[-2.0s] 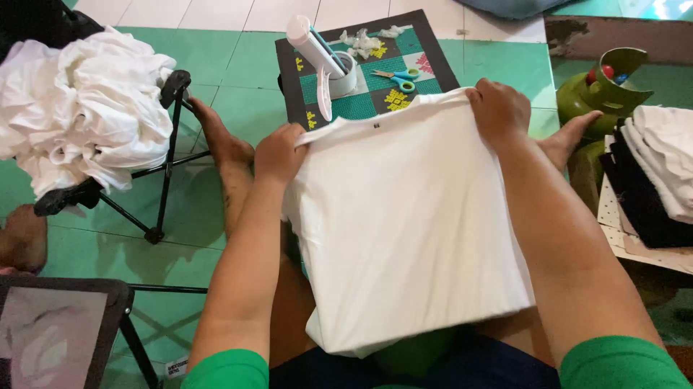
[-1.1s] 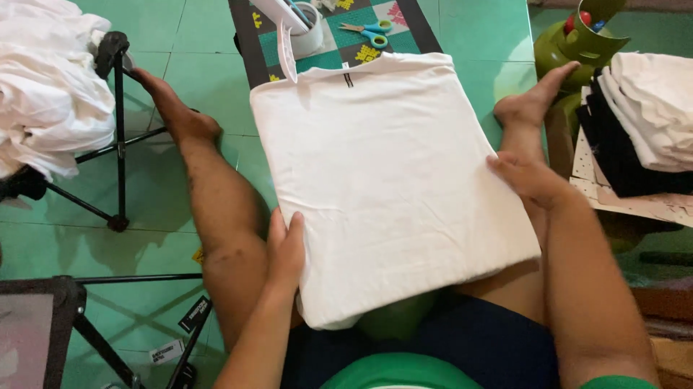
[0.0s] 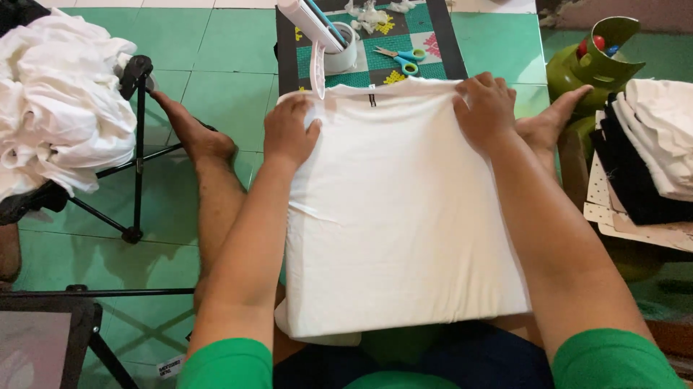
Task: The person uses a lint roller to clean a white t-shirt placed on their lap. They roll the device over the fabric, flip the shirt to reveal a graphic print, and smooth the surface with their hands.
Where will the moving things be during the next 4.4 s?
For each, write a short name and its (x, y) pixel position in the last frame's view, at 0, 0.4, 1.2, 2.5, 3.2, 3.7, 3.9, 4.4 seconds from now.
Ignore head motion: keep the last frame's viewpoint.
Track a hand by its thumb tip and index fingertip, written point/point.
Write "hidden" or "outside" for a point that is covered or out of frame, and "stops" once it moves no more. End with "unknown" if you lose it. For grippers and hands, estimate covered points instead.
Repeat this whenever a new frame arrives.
white t-shirt: (398, 205) (394, 195) (385, 201) (368, 219) (390, 219) (386, 222) (385, 228) (387, 242)
white lint roller: (316, 35) (316, 35) (316, 35) (273, 29) (382, 189) (495, 279) (489, 250) (507, 289)
black board with teal checkered pattern: (368, 48) (368, 48) (376, 51) (352, 42) (363, 41) (349, 53) (341, 60) (318, 85)
left hand: (317, 122)/(310, 104) (293, 154)/(267, 133) (289, 245)/(290, 238) (283, 270)/(299, 266) (289, 268)/(302, 263) (294, 285)/(308, 275) (303, 296)/(316, 290) (317, 327)/(329, 313)
right hand: (458, 98)/(458, 90) (489, 113)/(490, 96) (494, 220)/(491, 232) (296, 70)/(293, 80) (391, 143)/(378, 130) (508, 199)/(485, 198) (513, 184)/(494, 191) (535, 175)/(520, 202)

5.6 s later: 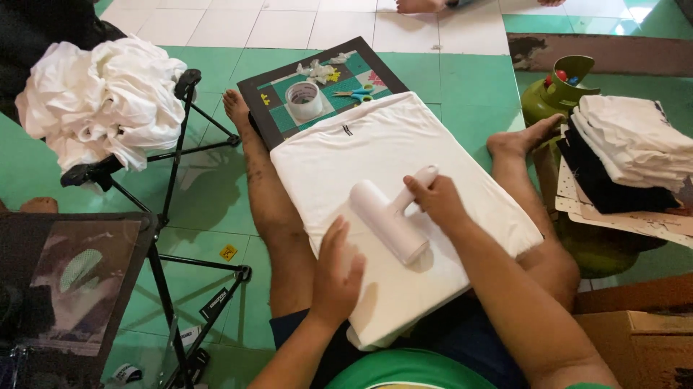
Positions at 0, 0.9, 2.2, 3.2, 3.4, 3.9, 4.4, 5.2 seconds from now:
white lint roller: (393, 216) (427, 185) (442, 188) (425, 197) (415, 208) (402, 236) (482, 187) (476, 193)
left hand: (359, 255)/(344, 224) (395, 268)/(393, 239) (300, 85)/(301, 93) (343, 139)/(334, 151) (350, 200)/(350, 182) (337, 213)/(337, 191) (337, 216)/(342, 196) (357, 219)/(345, 201)
right hand: (407, 176)/(419, 198) (469, 154)/(457, 168) (491, 159)/(467, 173) (471, 160)/(450, 174) (450, 167)/(438, 185) (423, 195)/(425, 218) (506, 151)/(503, 164) (495, 163)/(501, 181)

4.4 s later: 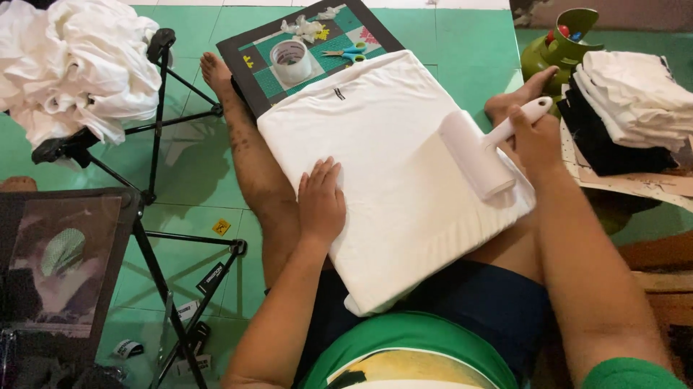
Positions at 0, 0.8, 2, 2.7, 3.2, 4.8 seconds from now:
white lint roller: (483, 149) (476, 156) (495, 148) (394, 199) (483, 140) (386, 165)
left hand: (333, 185)/(337, 163) (354, 187)/(341, 168) (348, 186)/(339, 169) (334, 180)/(339, 166) (342, 188)/(342, 171) (346, 191)/(325, 154)
right hand: (510, 109)/(505, 124) (497, 123)/(502, 143) (513, 118)/(510, 117) (404, 168)/(416, 190) (494, 108)/(491, 111) (403, 137)/(409, 150)

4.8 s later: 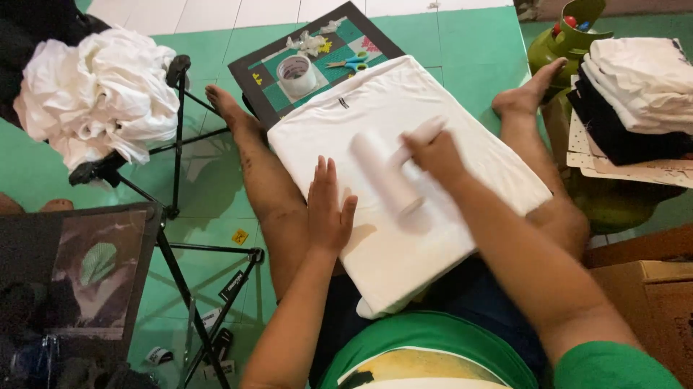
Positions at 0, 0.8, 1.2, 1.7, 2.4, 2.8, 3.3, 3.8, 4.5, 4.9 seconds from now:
white lint roller: (392, 168) (475, 130) (403, 150) (372, 170) (438, 116) (342, 170) (402, 123) (415, 117) (356, 132) (339, 152)
left hand: (352, 193)/(331, 160) (359, 192)/(344, 168) (355, 197)/(316, 160) (365, 196)/(345, 169) (369, 199)/(350, 173) (346, 164)/(318, 131) (353, 182)/(337, 161) (351, 182)/(338, 161) (345, 178)/(318, 147) (348, 179)/(326, 153)
right hand: (406, 139)/(413, 152) (487, 103)/(514, 92) (417, 122)/(425, 126) (379, 140)/(391, 152) (442, 85)/(470, 89) (338, 142)/(346, 154) (407, 95)/(422, 102) (426, 89)/(437, 95) (368, 104)/(373, 120) (342, 125)/(355, 140)

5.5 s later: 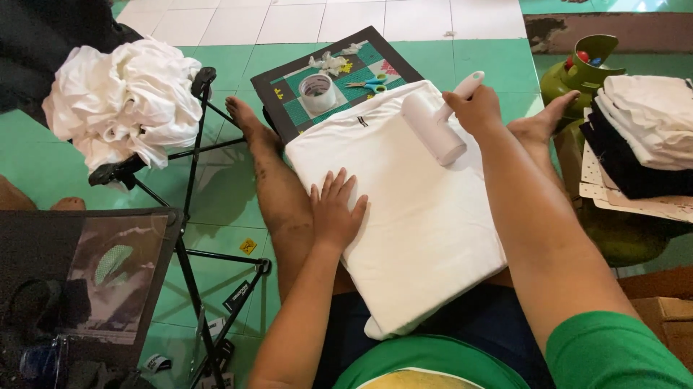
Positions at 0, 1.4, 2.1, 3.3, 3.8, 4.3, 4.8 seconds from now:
white lint roller: (437, 124) (457, 103) (445, 184) (451, 202) (464, 222) (387, 197) (418, 254)
left hand: (366, 195)/(355, 179) (318, 154)/(307, 137) (355, 169)/(343, 151) (355, 170)/(343, 152) (355, 169)/(343, 152) (338, 164)/(339, 153) (353, 171)/(346, 156)
right hand: (448, 97)/(460, 104) (479, 77)/(478, 92) (462, 179)/(466, 171) (461, 207)/(473, 192) (469, 226)/(476, 211) (391, 211)/(396, 192) (424, 265)/(429, 248)

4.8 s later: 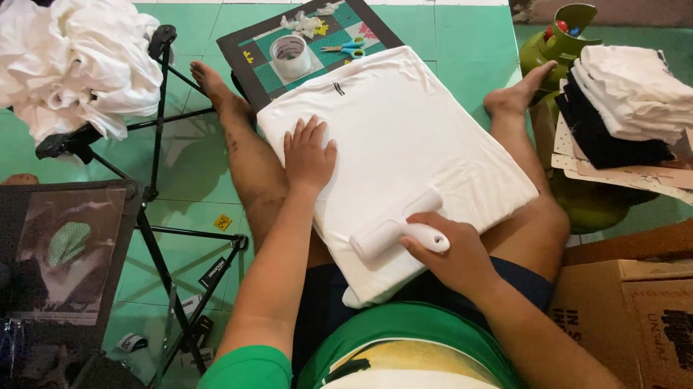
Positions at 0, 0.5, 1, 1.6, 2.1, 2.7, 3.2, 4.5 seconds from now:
white lint roller: (398, 225) (362, 202) (382, 243) (395, 150) (431, 204) (421, 135) (456, 193) (483, 170)
left hand: (332, 141)/(325, 126) (316, 130)/(318, 121) (331, 136)/(325, 125) stops
right hand: (404, 235)/(409, 218) (367, 216)/(372, 194) (391, 257)/(390, 239) (397, 161)/(406, 144) (436, 210)/(443, 198) (425, 149)/(435, 134) (469, 195)/(472, 183) (492, 179)/(496, 166)

